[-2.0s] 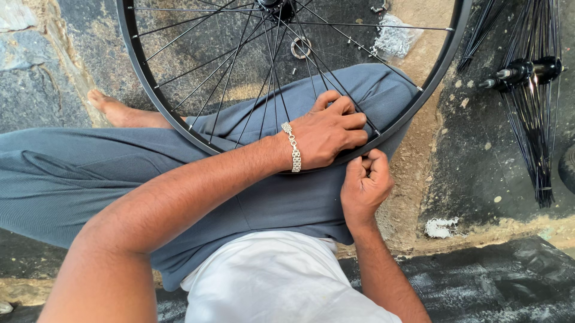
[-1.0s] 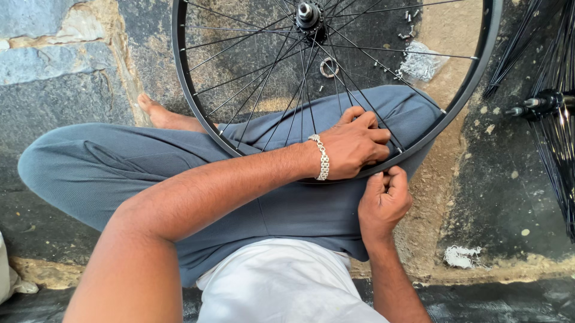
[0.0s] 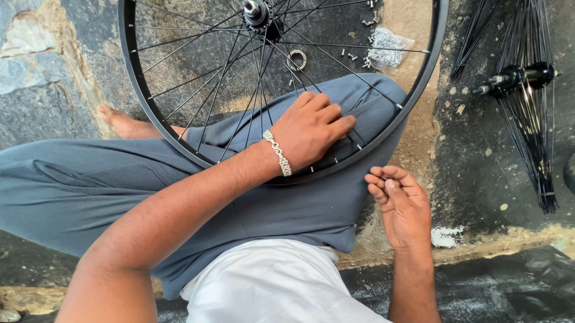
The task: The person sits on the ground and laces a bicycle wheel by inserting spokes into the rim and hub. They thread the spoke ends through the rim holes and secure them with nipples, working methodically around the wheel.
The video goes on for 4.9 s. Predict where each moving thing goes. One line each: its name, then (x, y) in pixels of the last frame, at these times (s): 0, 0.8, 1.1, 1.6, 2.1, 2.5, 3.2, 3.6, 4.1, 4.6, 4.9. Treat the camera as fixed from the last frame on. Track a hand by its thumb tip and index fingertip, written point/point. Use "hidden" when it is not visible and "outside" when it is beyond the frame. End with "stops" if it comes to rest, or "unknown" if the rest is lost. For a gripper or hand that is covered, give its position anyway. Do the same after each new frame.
black spoked bicycle wheel: (270, 25) (262, 45) (264, 52) (265, 54) (267, 55) (268, 56) (267, 57) (268, 58) (269, 59) (266, 54) (268, 55)
left hand: (338, 134)/(347, 123) (352, 138)/(350, 128) (340, 144)/(344, 139) (343, 154)/(340, 147) (347, 154)/(341, 147) (347, 154)/(341, 146) (340, 146)/(343, 146) (341, 145)/(343, 147) (340, 143)/(342, 147) (334, 148)/(332, 145) (342, 149)/(335, 147)
right hand: (390, 180)/(385, 169) (381, 162)/(382, 156) (361, 161)/(364, 158) (356, 160)/(359, 157) (359, 163)/(361, 158) (354, 162)/(357, 160) (350, 157)/(354, 156) (350, 155)/(357, 158) (353, 157)/(358, 159) (352, 155)/(359, 158) (357, 156)/(365, 157)

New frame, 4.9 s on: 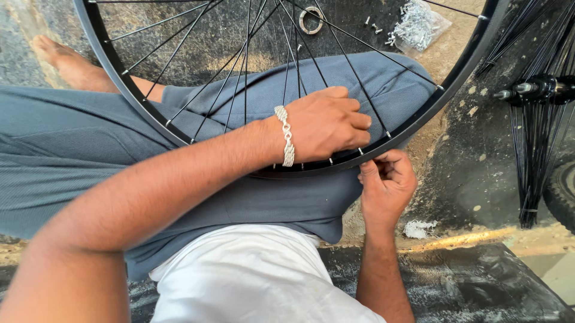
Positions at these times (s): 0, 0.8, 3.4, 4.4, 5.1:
black spoked bicycle wheel: (283, 11) outside outside outside outside
left hand: (354, 149)/(345, 144) (355, 158)/(358, 150) (356, 138)/(371, 118) (344, 126)/(348, 119) (330, 112)/(339, 109)
right hand: (365, 155)/(374, 157) (368, 155)/(376, 158) (362, 123)/(366, 125) (361, 137)/(366, 140) (363, 143)/(368, 145)

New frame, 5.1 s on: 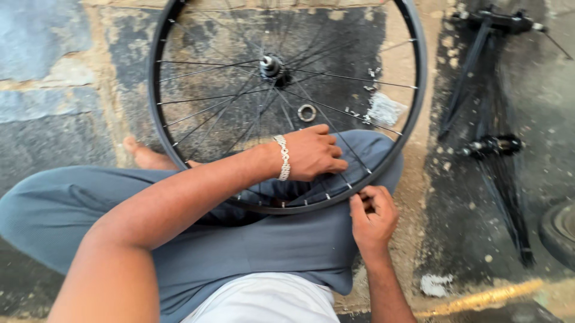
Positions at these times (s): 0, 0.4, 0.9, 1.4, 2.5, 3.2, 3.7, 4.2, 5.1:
black spoked bicycle wheel: (280, 79) (284, 77) (283, 79) (286, 75) (291, 75) (289, 74) (289, 71) (288, 72) (286, 75)
left hand: (326, 171)/(332, 169) (332, 171)/(331, 169) (343, 184)/(349, 173) (349, 186)/(348, 182) (347, 186)/(351, 186) (351, 187)/(353, 185) (351, 180)/(352, 182) (350, 186)/(349, 187) (348, 185)/(352, 184)

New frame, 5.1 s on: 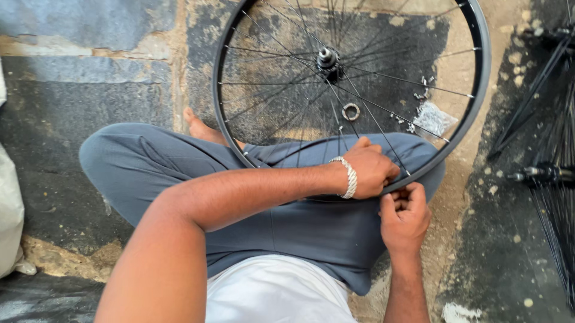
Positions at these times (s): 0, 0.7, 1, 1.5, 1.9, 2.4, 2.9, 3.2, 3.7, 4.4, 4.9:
black spoked bicycle wheel: (340, 68) (330, 77) (330, 76) (331, 74) (329, 74) (289, 78) (281, 68) (280, 66) (277, 65) (267, 61) (266, 60)
left hand: (383, 182)/(387, 183) (357, 188)/(363, 183) (354, 190)/(366, 189) (362, 192)/(361, 193) (356, 192)/(366, 190) (291, 216)/(289, 200) (274, 201)/(276, 191) (271, 200)/(275, 186) (272, 198)/(273, 187) (267, 189)/(271, 180) (272, 191)/(272, 177)
right hand: (387, 191)/(397, 190) (368, 206)/(371, 203) (369, 203)/(372, 202) (370, 201)/(372, 201) (373, 202)/(376, 202) (347, 149)/(354, 140) (308, 71)/(308, 65) (318, 65)/(312, 57) (293, 82)/(296, 72) (294, 78)/(296, 66) (316, 83)/(312, 81)

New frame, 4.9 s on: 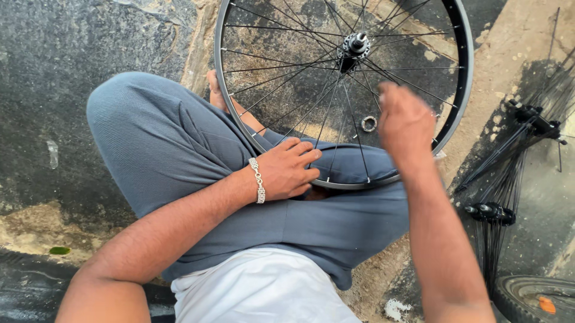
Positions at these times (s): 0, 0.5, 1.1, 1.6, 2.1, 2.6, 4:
black spoked bicycle wheel: (347, 56) (337, 39) (330, 31) (328, 26) stops
left hand: (309, 188)/(311, 174) (321, 155)/(317, 130) (319, 117)/(325, 112) stops
right hand: (384, 96)/(379, 91) (332, 132)/(326, 126) (355, 76)/(357, 72) (355, 44)/(356, 39) (358, 52)/(360, 51) (362, 27)/(365, 11) (397, 37)/(395, 37)

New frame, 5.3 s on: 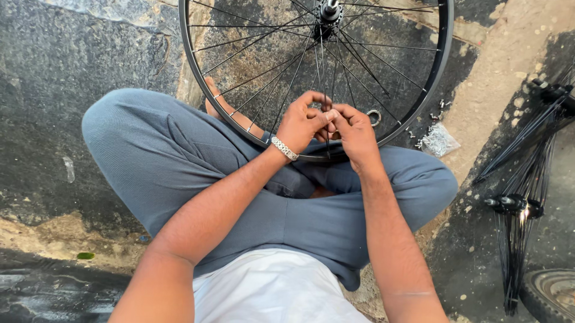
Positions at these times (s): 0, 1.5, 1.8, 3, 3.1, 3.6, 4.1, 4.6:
black spoked bicycle wheel: (322, 25) (319, 45) (318, 47) (321, 33) (323, 30) stops
left hand: (332, 113)/(328, 107) (325, 121)/(315, 115) (325, 121)/(315, 116) (325, 122)/(316, 115) (325, 122)/(315, 116) (324, 122)/(314, 116) (321, 122)/(314, 116) (318, 120)/(318, 106)
right hand: (334, 113)/(326, 112) (345, 122)/(343, 118) (344, 122)/(343, 119) (352, 120)/(351, 115) (351, 120)/(351, 116) (348, 124)/(348, 117) (348, 126)/(347, 110) (348, 128)/(343, 116)

